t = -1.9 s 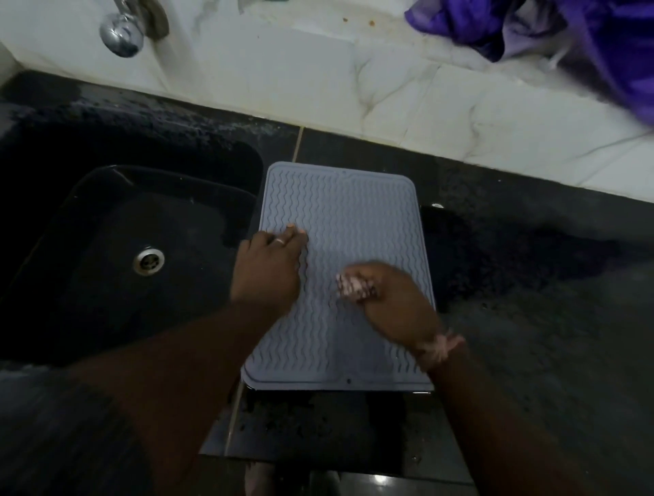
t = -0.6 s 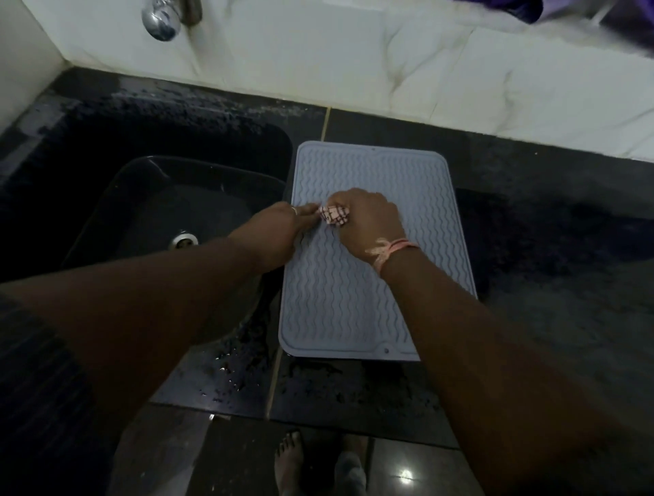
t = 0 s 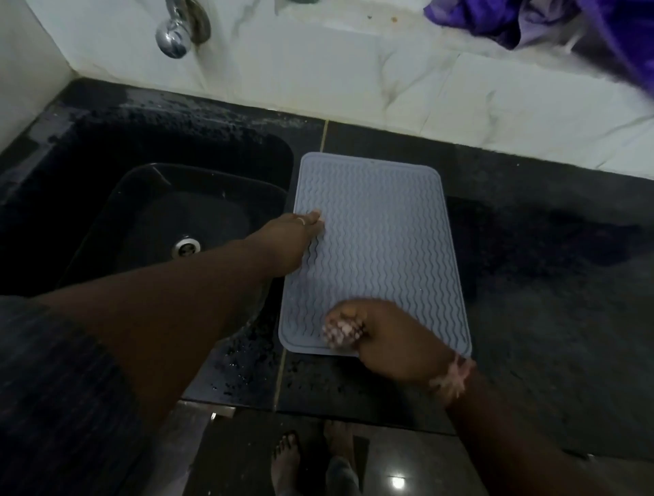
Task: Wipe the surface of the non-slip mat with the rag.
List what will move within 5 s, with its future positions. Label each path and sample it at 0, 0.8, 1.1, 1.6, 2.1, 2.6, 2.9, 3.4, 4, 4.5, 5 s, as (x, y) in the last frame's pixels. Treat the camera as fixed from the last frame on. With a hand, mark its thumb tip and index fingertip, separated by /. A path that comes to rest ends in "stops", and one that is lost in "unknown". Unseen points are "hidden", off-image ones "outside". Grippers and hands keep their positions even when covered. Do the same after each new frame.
pink checkered rag: (342, 331) (322, 330) (313, 212) (295, 327) (297, 237) (299, 358) (309, 299) (316, 309) (310, 354) (303, 291) (305, 262)
left hand: (298, 249)/(321, 217) (297, 320)/(292, 239) (283, 322)/(282, 274) (280, 309)/(281, 276) (270, 349)/(264, 334) (262, 346)/(262, 344) (276, 321)/(280, 320) (263, 355)/(272, 362) (265, 356)/(276, 365) (265, 352)/(274, 354) (269, 327)/(281, 332)
right hand: (354, 344)/(326, 333) (334, 343)/(306, 329) (312, 219)/(303, 217) (303, 343)/(287, 330) (302, 245)/(291, 239) (295, 363)/(277, 356) (294, 320)/(294, 301) (315, 327)/(305, 316) (307, 336)/(292, 348) (307, 290)/(282, 283) (309, 259)/(288, 257)

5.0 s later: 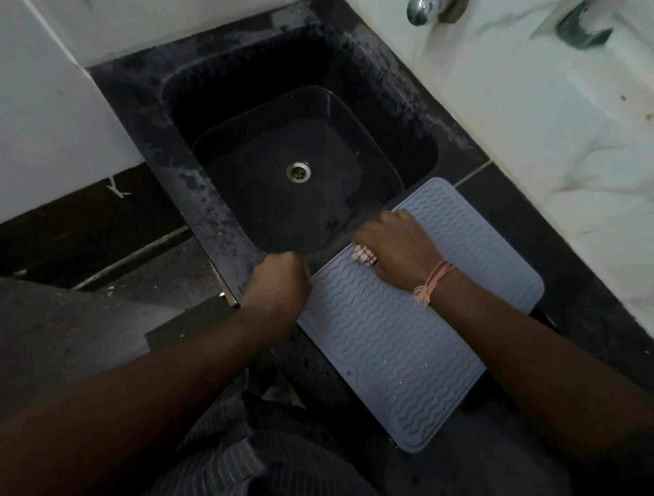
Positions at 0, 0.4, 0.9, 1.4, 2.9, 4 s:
pink checkered rag: (365, 255) (364, 258) (417, 205) (405, 220) (512, 237) (410, 325)
left hand: (300, 275)/(305, 286) (332, 259)/(333, 270) (341, 250)/(342, 260) (371, 237)/(373, 239) (401, 303)/(447, 252) (390, 301)/(452, 253)
right hand: (370, 255)/(356, 241) (369, 260)/(356, 244) (421, 211)/(413, 200) (406, 225)/(401, 214) (509, 238)/(509, 230) (406, 333)/(407, 328)

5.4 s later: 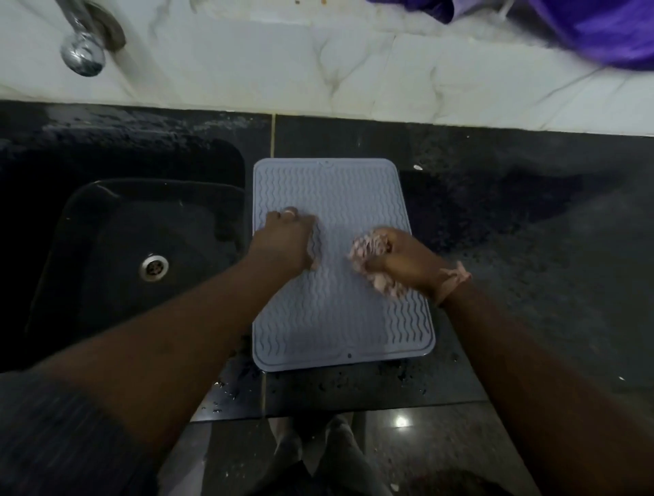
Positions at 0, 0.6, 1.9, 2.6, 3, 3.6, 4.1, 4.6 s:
pink checkered rag: (372, 257) (344, 225) (384, 321) (436, 258) (356, 214) (356, 293) (352, 318) (355, 299)
left hand: (319, 267)/(312, 217) (319, 318)/(313, 242) (360, 311)/(374, 308) (371, 293)/(367, 294) (358, 342)/(303, 291) (346, 334)/(305, 296) (342, 310)/(312, 306) (333, 283)/(313, 273)
right hand: (361, 265)/(362, 255) (343, 232)/(347, 231) (411, 317)/(394, 288) (438, 237)/(423, 227) (363, 262)/(343, 248) (362, 312)/(351, 304) (350, 293)/(361, 256) (370, 264)/(371, 260)

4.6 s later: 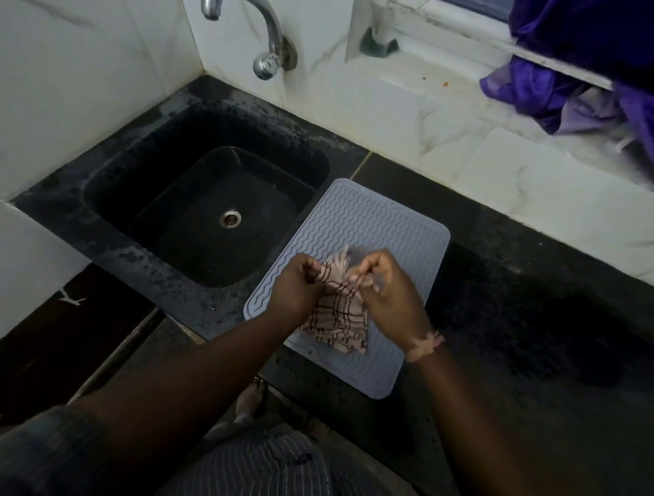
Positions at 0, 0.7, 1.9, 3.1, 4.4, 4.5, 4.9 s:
pink checkered rag: (337, 305) (335, 315) (364, 264) (294, 359) (400, 299) (384, 305) (361, 376)
left hand: (331, 286)/(320, 270) (317, 287)/(331, 281) (310, 360)/(310, 284) (277, 316)/(288, 272) (342, 364)/(343, 290) (341, 366)/(340, 293) (336, 361)/(340, 292)
right hand: (361, 281)/(360, 275) (358, 302)/(346, 296) (378, 278)/(368, 253) (305, 368)/(291, 343) (407, 314)/(399, 310) (391, 322)/(388, 314) (362, 381)/(360, 381)

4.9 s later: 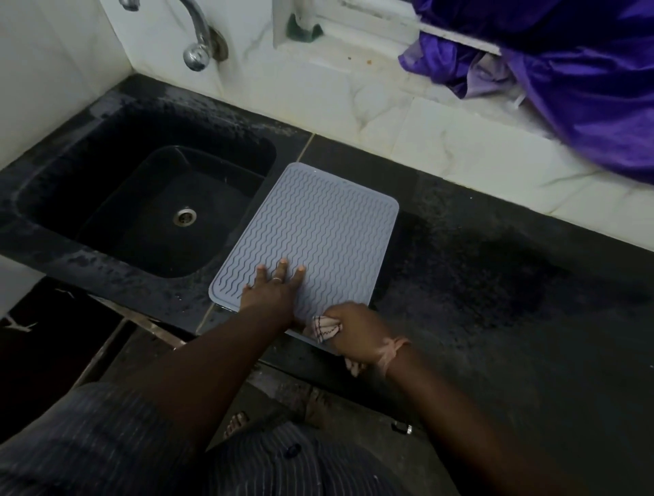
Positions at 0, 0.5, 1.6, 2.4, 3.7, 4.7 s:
pink checkered rag: (328, 329) (325, 317) (333, 253) (317, 263) (348, 188) (358, 195)
left hand: (305, 324)/(300, 262) (297, 337)/(280, 259) (294, 336)/(279, 256) (302, 316)/(282, 242) (310, 298)/(284, 229) (342, 208)/(351, 178)
right hand: (329, 333)/(327, 334) (319, 317)/(326, 313) (326, 246)/(333, 248) (310, 260)/(311, 254) (348, 179)/(352, 171) (356, 199)/(366, 183)

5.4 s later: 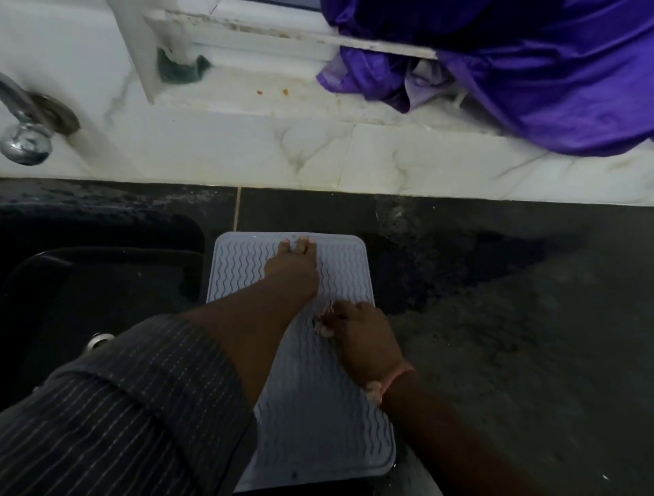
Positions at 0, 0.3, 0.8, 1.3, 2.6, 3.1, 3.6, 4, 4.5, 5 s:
pink checkered rag: (325, 324) (328, 295) (313, 276) (326, 344) (344, 285) (335, 377) (365, 342) (336, 337) (370, 424) (341, 313)
left hand: (307, 281)/(309, 237) (311, 282)/(309, 244) (298, 271)/(298, 242) (297, 270)/(297, 243) (319, 303)/(325, 275) (312, 311)/(323, 273) (328, 362)/(325, 304) (319, 410)/(319, 315) (320, 403)/(320, 323) (338, 455)/(329, 360)
right hand: (333, 325)/(320, 313) (328, 300)/(322, 301) (319, 285)/(310, 267) (317, 344)/(312, 346) (344, 290)/(338, 279) (348, 391)/(336, 369) (363, 314)/(360, 321) (337, 338)/(328, 328) (348, 402)/(352, 410) (349, 323)/(344, 316)

